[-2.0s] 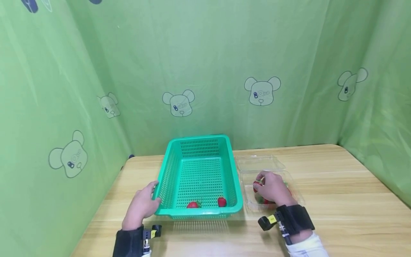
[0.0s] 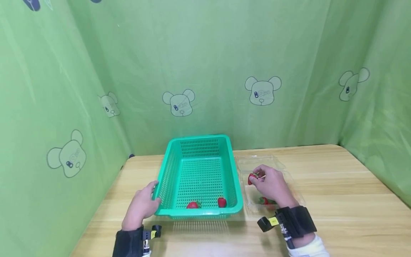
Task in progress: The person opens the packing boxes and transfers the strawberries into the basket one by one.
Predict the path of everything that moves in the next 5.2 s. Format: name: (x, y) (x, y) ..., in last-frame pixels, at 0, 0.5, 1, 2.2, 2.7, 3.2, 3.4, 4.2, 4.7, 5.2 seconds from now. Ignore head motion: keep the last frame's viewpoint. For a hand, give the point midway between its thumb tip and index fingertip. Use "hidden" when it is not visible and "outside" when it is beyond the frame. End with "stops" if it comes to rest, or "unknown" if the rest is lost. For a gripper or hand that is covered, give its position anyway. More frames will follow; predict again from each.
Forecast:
red strawberry: (252, 178) (251, 177) (249, 177) (244, 176) (239, 176) (237, 177) (236, 178) (232, 179) (227, 180) (224, 181)
right hand: (260, 175) (259, 174) (258, 173) (253, 173) (248, 176) (245, 176) (245, 176) (241, 177) (236, 179) (234, 180)

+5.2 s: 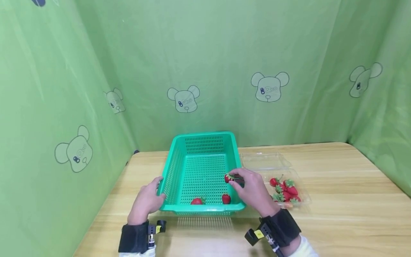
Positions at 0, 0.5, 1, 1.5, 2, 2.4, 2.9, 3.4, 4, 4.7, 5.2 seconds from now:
red strawberry: (229, 178) (225, 182) (227, 196) stops
right hand: (238, 177) (234, 181) (238, 177) (253, 171) (267, 173) (275, 175) (281, 179) (279, 183) (277, 186) (272, 184) (272, 181)

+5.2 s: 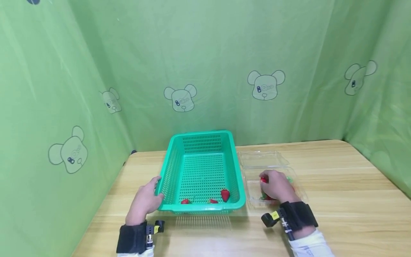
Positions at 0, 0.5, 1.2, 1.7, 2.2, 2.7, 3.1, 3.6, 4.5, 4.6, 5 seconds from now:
red strawberry: (264, 181) (263, 179) (262, 178) (261, 177) (261, 176) (260, 175) (259, 174) (257, 173) (253, 173) (252, 172) (249, 174)
right hand: (270, 179) (269, 179) (267, 178) (266, 176) (266, 174) (265, 174) (264, 173) (262, 173) (258, 173) (257, 173) (255, 173)

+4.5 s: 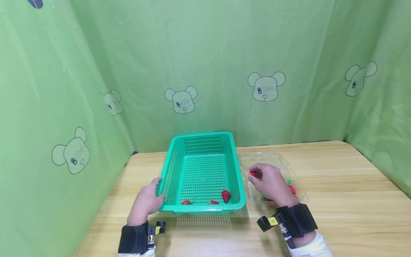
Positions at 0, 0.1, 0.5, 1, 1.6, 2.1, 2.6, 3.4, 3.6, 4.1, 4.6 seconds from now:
red strawberry: (254, 173) (253, 173) (250, 175) (246, 175) (241, 177) (237, 178) (233, 180) hidden hidden hidden hidden
right hand: (258, 174) (258, 174) (255, 174) (251, 175) (246, 177) (243, 179) (239, 181) (247, 176) (255, 173) (269, 175) (278, 179)

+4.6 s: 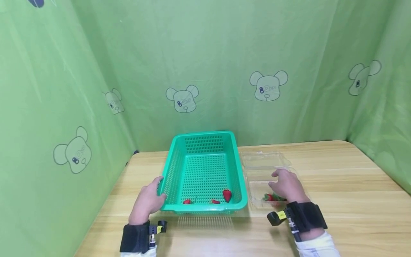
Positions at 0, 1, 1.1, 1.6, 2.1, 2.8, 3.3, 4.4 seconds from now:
red strawberry: hidden (269, 186) (269, 185) (268, 182) (257, 187) (262, 185) (260, 181) (255, 176)
right hand: (280, 179) (275, 186) (275, 185) (272, 182) (268, 182) (267, 186) (265, 179) (261, 175)

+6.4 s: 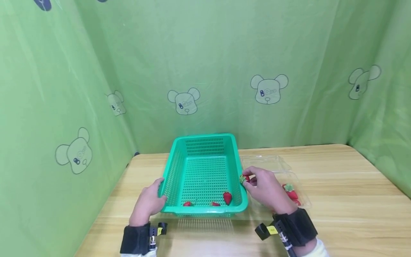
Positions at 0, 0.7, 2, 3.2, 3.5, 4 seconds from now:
red strawberry: (245, 178) (240, 180) (226, 196) stops
right hand: (252, 178) (247, 180) (253, 178) (272, 201) (272, 202) (268, 197)

